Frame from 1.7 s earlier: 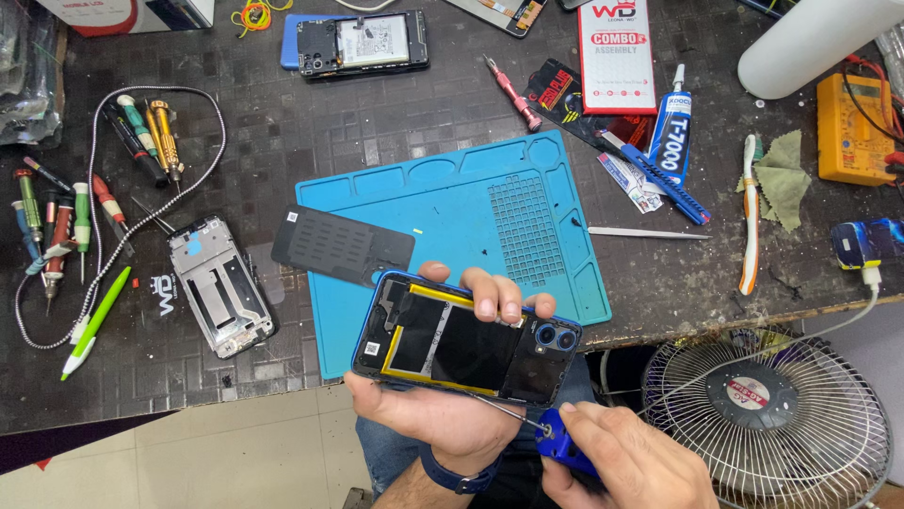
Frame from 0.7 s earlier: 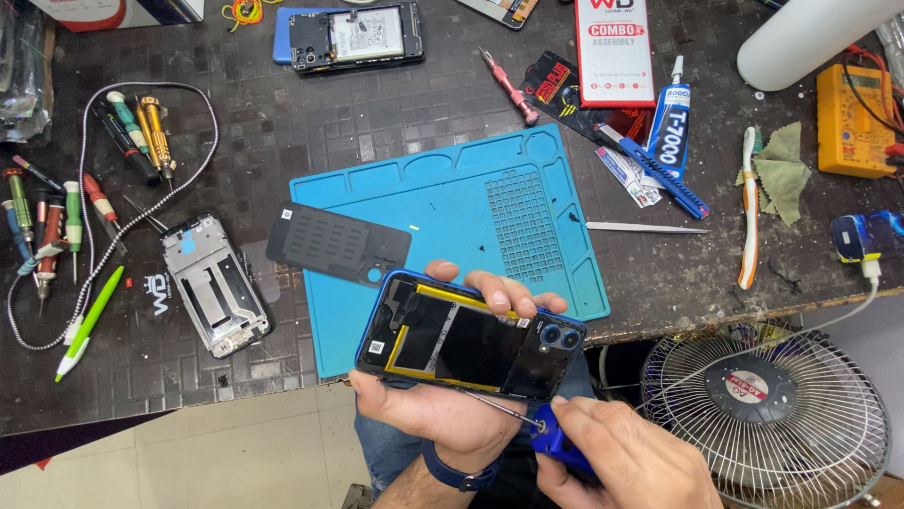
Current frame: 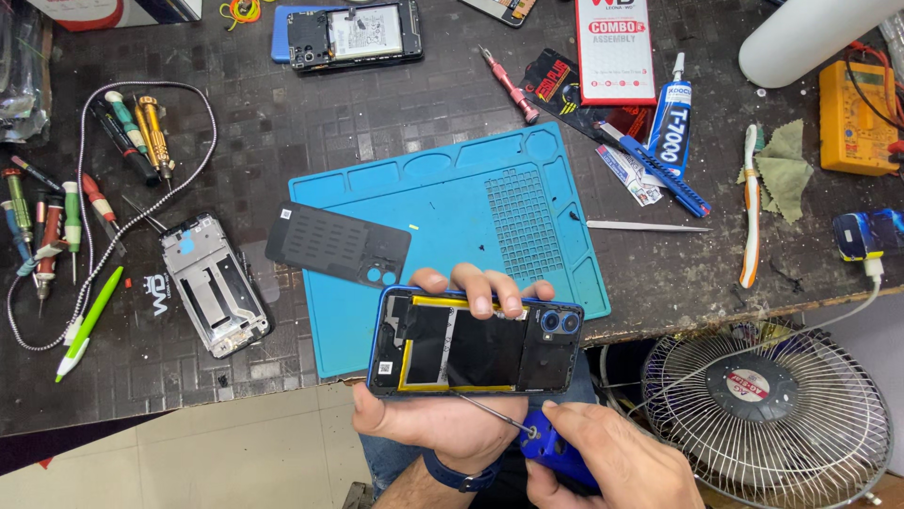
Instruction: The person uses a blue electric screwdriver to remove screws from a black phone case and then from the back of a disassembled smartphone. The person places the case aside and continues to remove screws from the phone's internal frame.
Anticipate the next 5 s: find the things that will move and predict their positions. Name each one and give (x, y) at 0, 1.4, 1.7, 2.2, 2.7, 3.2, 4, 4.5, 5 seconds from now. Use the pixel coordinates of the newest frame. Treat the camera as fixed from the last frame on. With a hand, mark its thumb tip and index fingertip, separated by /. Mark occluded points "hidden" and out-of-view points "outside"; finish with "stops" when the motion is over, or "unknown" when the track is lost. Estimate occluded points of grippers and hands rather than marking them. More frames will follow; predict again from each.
blue smartphone with exposed yellow-edged battery: (476, 344) (474, 342) (477, 342) (485, 340) (482, 339) (487, 337) (490, 337) stops
left hand: (349, 391)/(440, 284) (359, 396)/(431, 294) (363, 389)/(443, 301) (377, 394)/(439, 303) (370, 391)/(431, 302) (378, 385)/(434, 302) (378, 376)/(439, 301) (385, 377)/(441, 301) (395, 379)/(439, 301)
right hand: (542, 457)/(553, 407) (534, 468)/(542, 410) (536, 467)/(547, 413) (532, 472)/(552, 421) (534, 466)/(542, 413) (535, 466)/(541, 410) (533, 462)/(542, 409) (529, 462)/(534, 408) (524, 462)/(532, 408)

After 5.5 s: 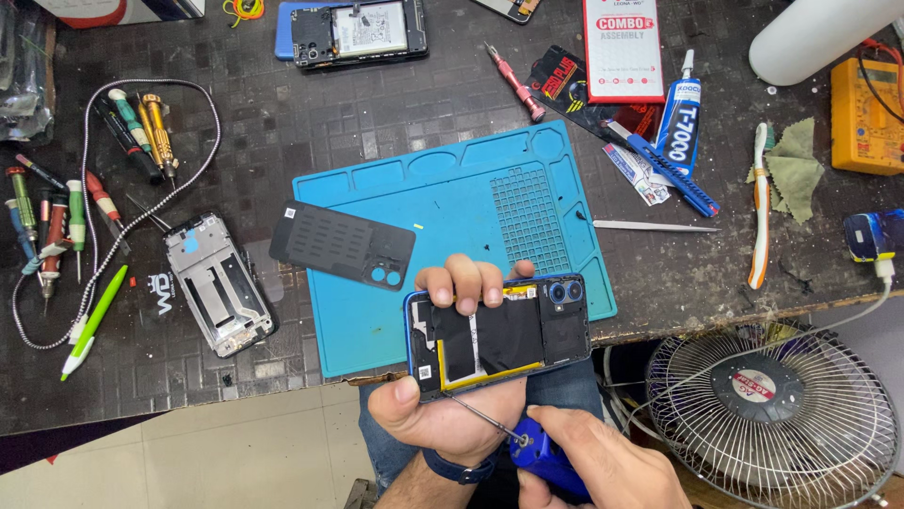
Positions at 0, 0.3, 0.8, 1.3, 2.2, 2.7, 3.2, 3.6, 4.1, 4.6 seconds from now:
blue smartphone with exposed yellow-edged battery: (497, 335) (498, 334) (502, 335) (506, 337) (501, 342) (510, 380) (519, 489) (545, 493) (540, 480) (512, 448)
blue electric screwdriver: (545, 458) (544, 457) (542, 455) (543, 452) (560, 451) (681, 474) (685, 476) (676, 486) (675, 487) (678, 458)
left hand: (404, 382)/(442, 304) (409, 382)/(442, 304) (410, 381)/(446, 306) (406, 375)/(453, 311) (373, 368)/(435, 320) (362, 295)/(456, 304) (442, 363)/(556, 441) outside/(573, 464) outside/(575, 446) (548, 464)/(553, 414)
right hand: (533, 465)/(537, 409) (530, 466)/(535, 411) (531, 465)/(536, 409) (530, 462)/(536, 406) (546, 460)/(553, 404) (628, 469)/(654, 435) (639, 482)/(653, 440) (640, 494)/(646, 443) (662, 504)/(657, 434) (683, 472)/(662, 406)

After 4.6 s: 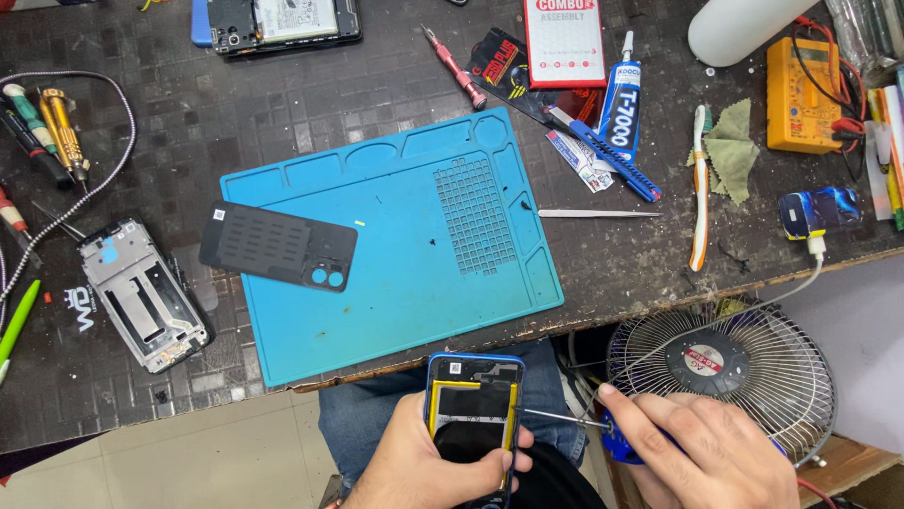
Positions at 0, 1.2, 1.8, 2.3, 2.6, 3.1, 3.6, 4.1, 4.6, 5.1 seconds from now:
blue smartphone with exposed yellow-edged battery: (472, 441) (464, 426) (464, 420) (458, 415) (451, 403) (473, 405) (427, 380) (356, 249) (388, 251) (393, 252)
blue electric screwdriver: (631, 437) (626, 423) (628, 416) (623, 417) (629, 402) (588, 411) (607, 416) (614, 415) (608, 416) (591, 407)
left hand: (507, 454)/(512, 403) (499, 429)/(501, 373) (502, 422)/(500, 363) (493, 416)/(497, 362) (489, 399)/(492, 346) (507, 404)/(507, 345) (462, 372)/(460, 328) (393, 231)/(366, 200) (418, 227)/(353, 194) (419, 249)/(341, 202)
right hand: (637, 449)/(615, 389) (634, 430)/(607, 366) (644, 421)/(614, 364) (626, 418)/(598, 367) (614, 402)/(612, 344) (571, 428)/(570, 353) (591, 431)/(588, 361) (595, 430)/(596, 361) (591, 431)/(589, 362) (578, 426)/(568, 361)

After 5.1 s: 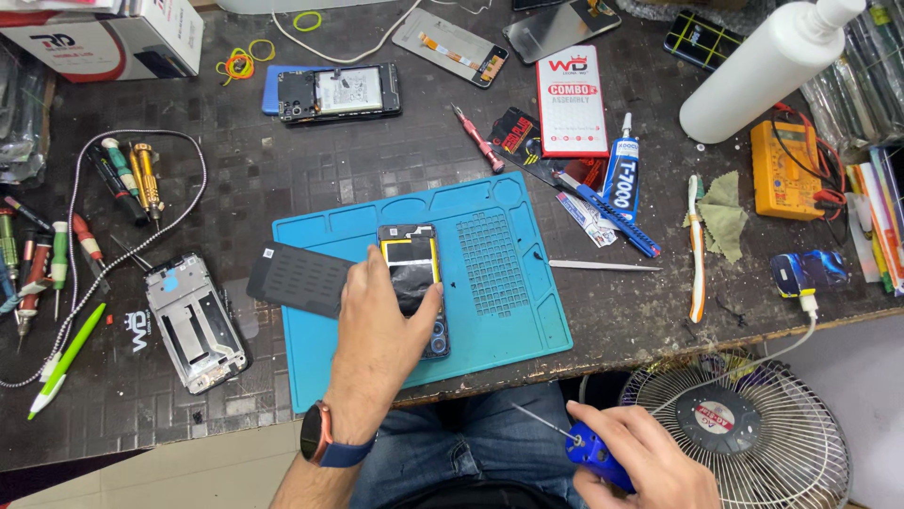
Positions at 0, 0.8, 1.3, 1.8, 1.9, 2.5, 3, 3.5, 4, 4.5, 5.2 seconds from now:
blue smartphone with exposed yellow-edged battery: (414, 293) (420, 295) (420, 295) (420, 295) (420, 295) (420, 295) (420, 295) (420, 295) (422, 294) (427, 291) (508, 462)
blue electric screwdriver: (600, 457) (597, 449) (593, 459) (597, 467) (603, 466) (596, 476) (619, 475) (615, 462) (610, 462) (614, 459) (671, 454)
left hand: (438, 291)/(370, 246) (499, 424)/(498, 421) (488, 437)/(483, 437) (484, 445)/(463, 443) (475, 439)/(459, 436) (490, 481)/(475, 463) (438, 434)/(423, 418) (374, 283)/(276, 255) (461, 287)/(373, 262) (463, 285)/(403, 272) (536, 445)/(526, 404)
right hand: (587, 477)/(577, 408) (582, 468)/(568, 399) (582, 476)/(564, 407) (590, 488)/(570, 419) (589, 484)/(574, 416) (582, 495)/(567, 431) (600, 490)/(590, 434) (601, 483)/(584, 417) (593, 481)/(584, 419) (597, 475)/(588, 413) (628, 455)/(635, 430)

